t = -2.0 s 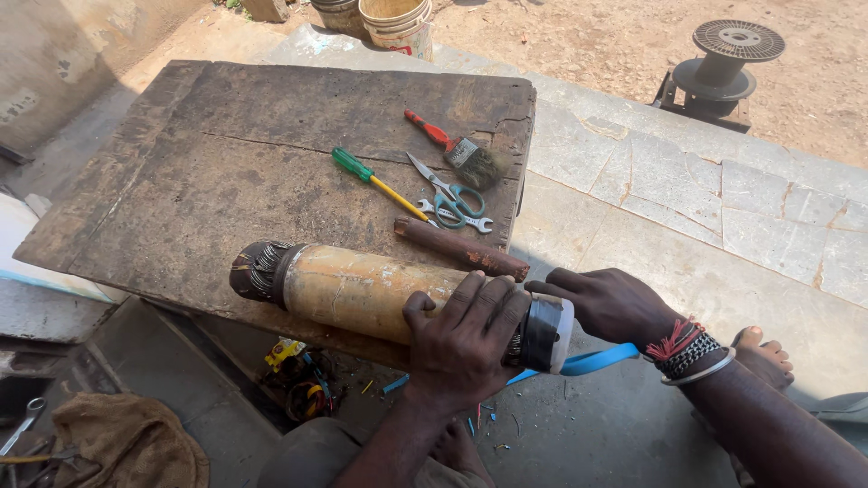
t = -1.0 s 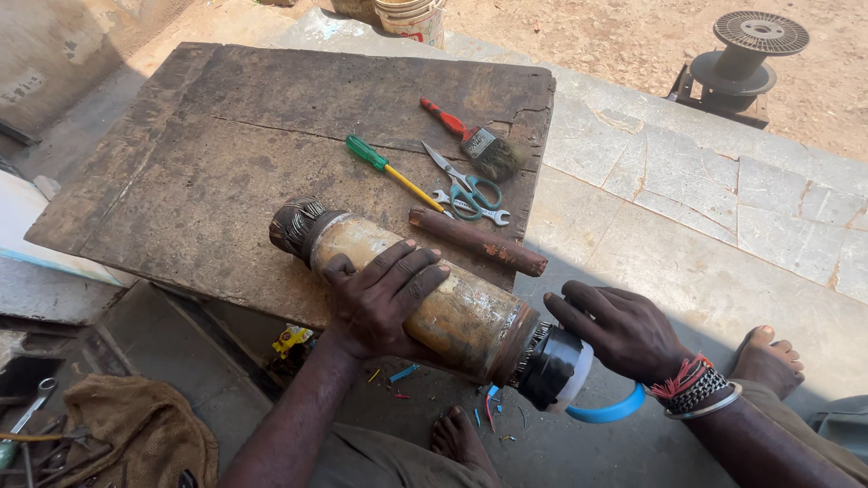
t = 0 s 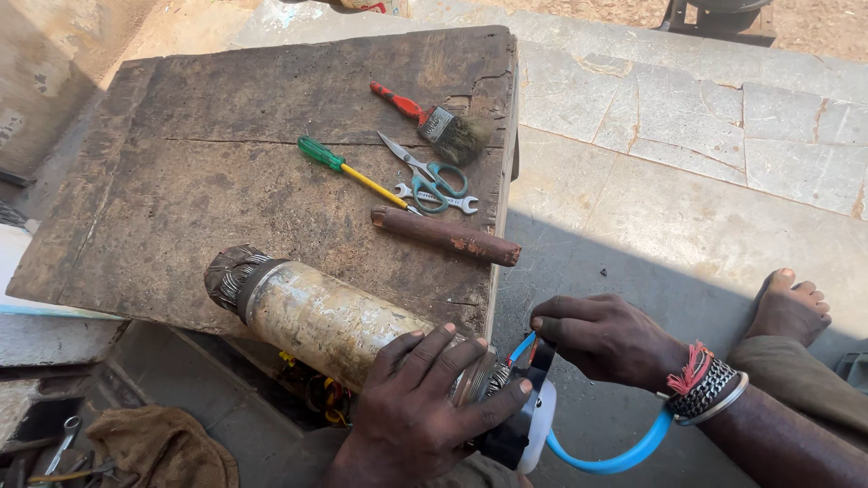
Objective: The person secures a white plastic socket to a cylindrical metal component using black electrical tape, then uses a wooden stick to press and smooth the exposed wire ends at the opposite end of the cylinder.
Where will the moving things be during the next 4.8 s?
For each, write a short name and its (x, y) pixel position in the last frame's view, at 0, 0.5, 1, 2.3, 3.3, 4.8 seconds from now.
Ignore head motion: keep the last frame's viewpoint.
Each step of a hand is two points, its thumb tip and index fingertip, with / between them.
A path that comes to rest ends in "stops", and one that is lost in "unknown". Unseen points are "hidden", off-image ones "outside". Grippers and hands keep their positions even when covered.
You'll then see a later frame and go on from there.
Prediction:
cylindrical metal motor stator with white socket and blue cable: (373, 346) (374, 335) (375, 320) (390, 285) stops
roll of black electrical tape: (541, 355) hidden hidden (560, 371) (578, 238) hidden
left hand: (503, 423)/(524, 380) (501, 440)/(541, 358) (499, 436)/(542, 337) (536, 332)/(549, 275) (534, 336)/(551, 274) (521, 342)/(550, 265)
right hand: (552, 348)/(535, 328) (554, 357)/(530, 331) (583, 478)/(557, 444) (543, 396)/(585, 376) (613, 261)/(612, 199) (536, 288)/(564, 257)

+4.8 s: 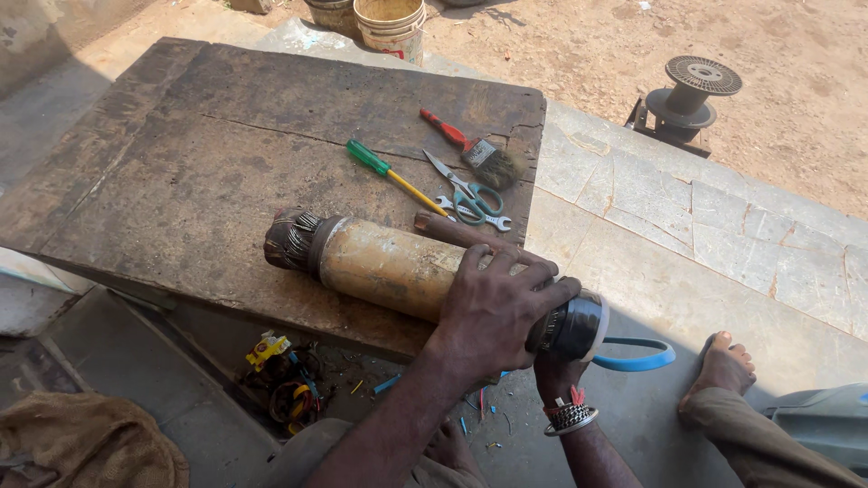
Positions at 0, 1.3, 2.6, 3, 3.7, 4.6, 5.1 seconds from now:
cylindrical metal motor stator with white socket and blue cable: (429, 281) (435, 271) (429, 275) (428, 277) (433, 270) (436, 261) (431, 272)
roll of black electrical tape: hidden (605, 241) (551, 258) (554, 257) hidden (601, 382) (590, 229)
left hand: (536, 351)/(575, 283) (534, 334)/(552, 271) (532, 347)/(558, 270) (527, 352)/(558, 273) (530, 352)/(565, 260) (526, 335)/(562, 263) (532, 332)/(565, 258)
right hand: (537, 313)/(567, 288) (626, 254)/(599, 242) (536, 304)/(539, 298) (526, 282)/(547, 250) (519, 326)/(528, 309) outside/(582, 390) (607, 244)/(579, 219)

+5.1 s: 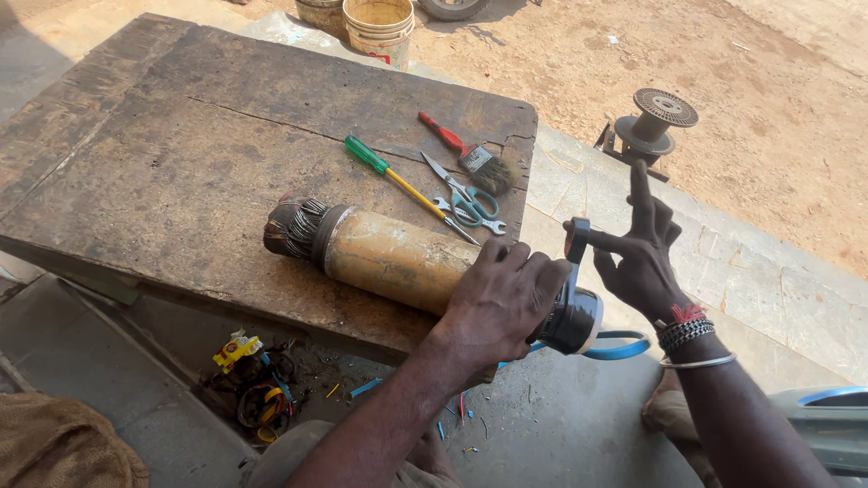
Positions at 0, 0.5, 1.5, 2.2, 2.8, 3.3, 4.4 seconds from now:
left hand: (522, 334)/(558, 264) (520, 349)/(548, 282) (538, 349)/(551, 280) (523, 339)/(550, 280) (530, 343)/(550, 280) (530, 345)/(550, 281) (528, 345)/(549, 296)
right hand: (592, 253)/(568, 229) (567, 317)/(550, 296) (516, 287)/(531, 256) (607, 397)/(654, 337) (529, 310)/(546, 282) (520, 345)/(525, 340) (550, 359)/(543, 323)

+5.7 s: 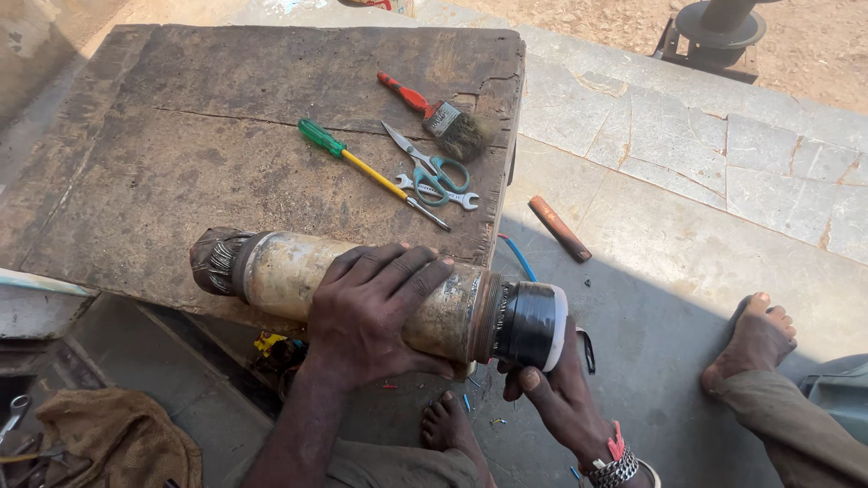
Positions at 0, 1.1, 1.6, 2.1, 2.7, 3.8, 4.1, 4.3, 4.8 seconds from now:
cylindrical metal motor stator with white socket and blue cable: (380, 298) (376, 292) (352, 300) (369, 291) (341, 303) (343, 298) (337, 303) (337, 304) (354, 296)
left hand: (459, 369)/(445, 258) (340, 270)/(335, 262) (317, 242)/(307, 263) (348, 228)/(326, 254) (306, 248)/(292, 276) (307, 246)/(295, 272) (297, 238)/(289, 269) (295, 239)/(289, 269) (320, 234)/(310, 262)
right hand: (522, 366)/(534, 311) (489, 349)/(465, 297) (511, 359)/(496, 312) (474, 347)/(461, 325) (489, 422)/(455, 379) (524, 411)/(515, 398) (521, 356)/(514, 353) (518, 287)/(509, 290) unknown

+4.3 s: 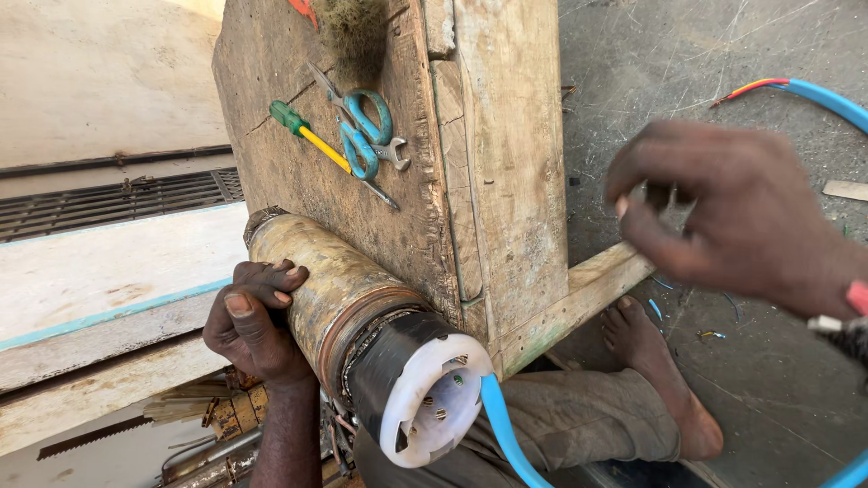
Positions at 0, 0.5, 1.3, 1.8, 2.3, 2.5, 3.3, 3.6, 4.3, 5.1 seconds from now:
cylindrical metal motor stator with white socket and blue cable: (346, 309) (347, 305) (359, 272) (349, 270) (322, 287) (312, 303) (335, 279) (343, 268) (347, 253) (381, 265)
brown wooden stick: hidden hidden (578, 297) (656, 212) (708, 86) (365, 108) hidden hidden hidden (260, 249)
left hand: (233, 297)/(283, 298) (244, 287)/(289, 289) (292, 201)/(323, 224) (284, 189)/(320, 209) (244, 212)/(278, 216) (235, 254)/(273, 238) (307, 259)/(320, 235) (290, 238)/(293, 207) (234, 210)/(226, 209) (263, 250)/(283, 269)

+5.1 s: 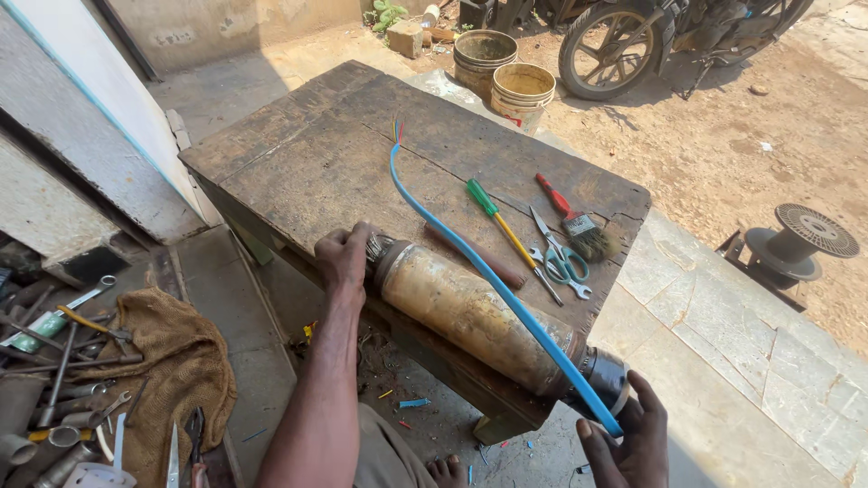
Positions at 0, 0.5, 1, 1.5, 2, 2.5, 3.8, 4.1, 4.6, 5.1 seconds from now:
cylindrical metal motor stator with white socket and blue cable: (481, 323) (469, 342) (467, 343) (514, 345) (544, 353) (539, 351) (526, 327) (513, 338) (515, 352) (512, 324)
left hand: (370, 219)/(363, 242) (315, 360)/(307, 360) (417, 439)/(430, 400) (510, 457)/(492, 388) (558, 343)/(547, 323) (534, 289)/(505, 281) (522, 255)/(497, 259) (500, 269)/(487, 267) (472, 253)/(458, 255) (480, 242)/(474, 241)
right hand: (585, 421)/(634, 377) (590, 319)/(602, 287) (519, 251)/(546, 207) (604, 443)/(606, 400) outside/(636, 450) outside/(656, 416) (665, 408)/(649, 379) (629, 462)/(655, 393) outside/(660, 420) outside/(653, 417)

